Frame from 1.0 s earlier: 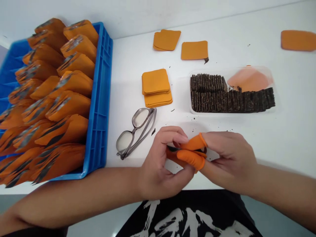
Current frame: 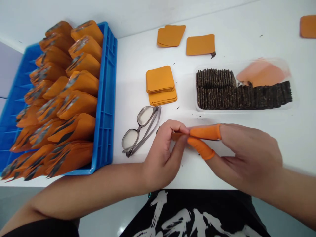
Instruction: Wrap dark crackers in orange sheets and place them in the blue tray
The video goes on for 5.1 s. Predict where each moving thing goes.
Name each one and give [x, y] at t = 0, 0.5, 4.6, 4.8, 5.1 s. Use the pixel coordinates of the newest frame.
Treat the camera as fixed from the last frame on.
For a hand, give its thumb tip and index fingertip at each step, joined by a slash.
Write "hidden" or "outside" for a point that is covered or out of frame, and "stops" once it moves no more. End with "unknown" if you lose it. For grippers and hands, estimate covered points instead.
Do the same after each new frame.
orange foil-lined pouch: [184, 136] [195, 150] [187, 150] [190, 151] [191, 156]
left hand: [186, 139]/[190, 136] [207, 177]/[201, 129] [193, 187]/[204, 128] [199, 183]/[211, 131] [200, 188]/[210, 172]
right hand: [198, 140]/[201, 146] [201, 144]/[225, 159] [199, 150]/[205, 163] [199, 146]/[216, 162] [199, 148]/[208, 164]

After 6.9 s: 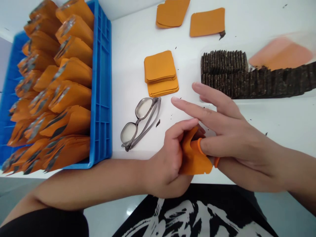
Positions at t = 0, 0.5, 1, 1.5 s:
left hand: [195, 166]/[207, 124] [206, 172]/[206, 127] [207, 175]/[217, 134] [202, 171]/[212, 144]

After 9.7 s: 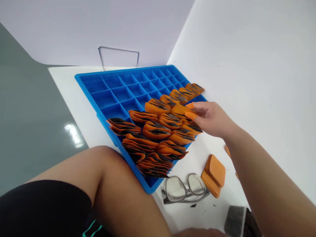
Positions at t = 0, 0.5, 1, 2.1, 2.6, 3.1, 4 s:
stack of flat orange pouches: [217, 170] [217, 170] [217, 170] [223, 178] hidden hidden outside
right hand: [186, 114]/[181, 114] [183, 119]/[181, 118] [239, 159]/[244, 168] [219, 191]/[218, 174] unknown

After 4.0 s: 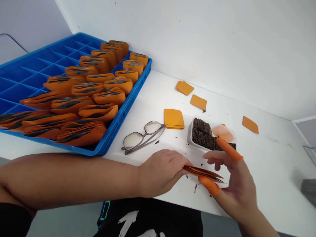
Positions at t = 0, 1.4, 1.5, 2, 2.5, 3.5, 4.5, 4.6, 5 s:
stack of flat orange pouches: [202, 173] [189, 164] [189, 164] [202, 161] [210, 94] [191, 104] stops
orange foil-lined pouch: hidden hidden hidden hidden hidden [246, 87] [197, 175] [197, 172] [191, 155]
left hand: [187, 171]/[190, 170] [187, 167]/[185, 167] [187, 167]/[185, 167] [185, 166]/[190, 158] [186, 176]/[189, 166] [185, 175]/[188, 169] [189, 166]/[196, 169] [190, 168]/[197, 169] [180, 152]/[183, 148]
right hand: [199, 171]/[208, 145] [204, 171]/[205, 161] [203, 172]/[204, 162] [216, 170]/[219, 158] [217, 89]/[217, 93] [256, 86]/[252, 93] [199, 192]/[199, 185] [200, 194]/[199, 174] [198, 162]/[204, 167]

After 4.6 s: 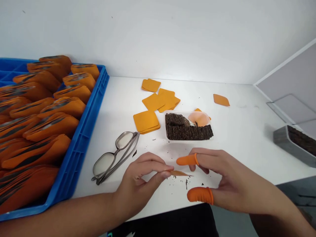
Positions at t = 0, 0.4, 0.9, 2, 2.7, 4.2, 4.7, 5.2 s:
orange foil-lined pouch: [177, 173] [168, 158] [176, 163] [168, 176] [162, 168] [159, 174] [154, 170] [154, 168]
left hand: [170, 171]/[175, 170] [157, 158]/[160, 152] [164, 186]/[169, 155] [173, 197]/[170, 164] [165, 187]/[169, 160] [174, 188]/[170, 157] [177, 185]/[161, 159] [173, 193]/[159, 162]
right hand: [185, 196]/[179, 175] [173, 164]/[181, 166] [162, 176]/[188, 173] [160, 187]/[191, 176] [167, 188]/[172, 176] [163, 177]/[162, 176] [164, 171]/[155, 165] [170, 169]/[166, 171]

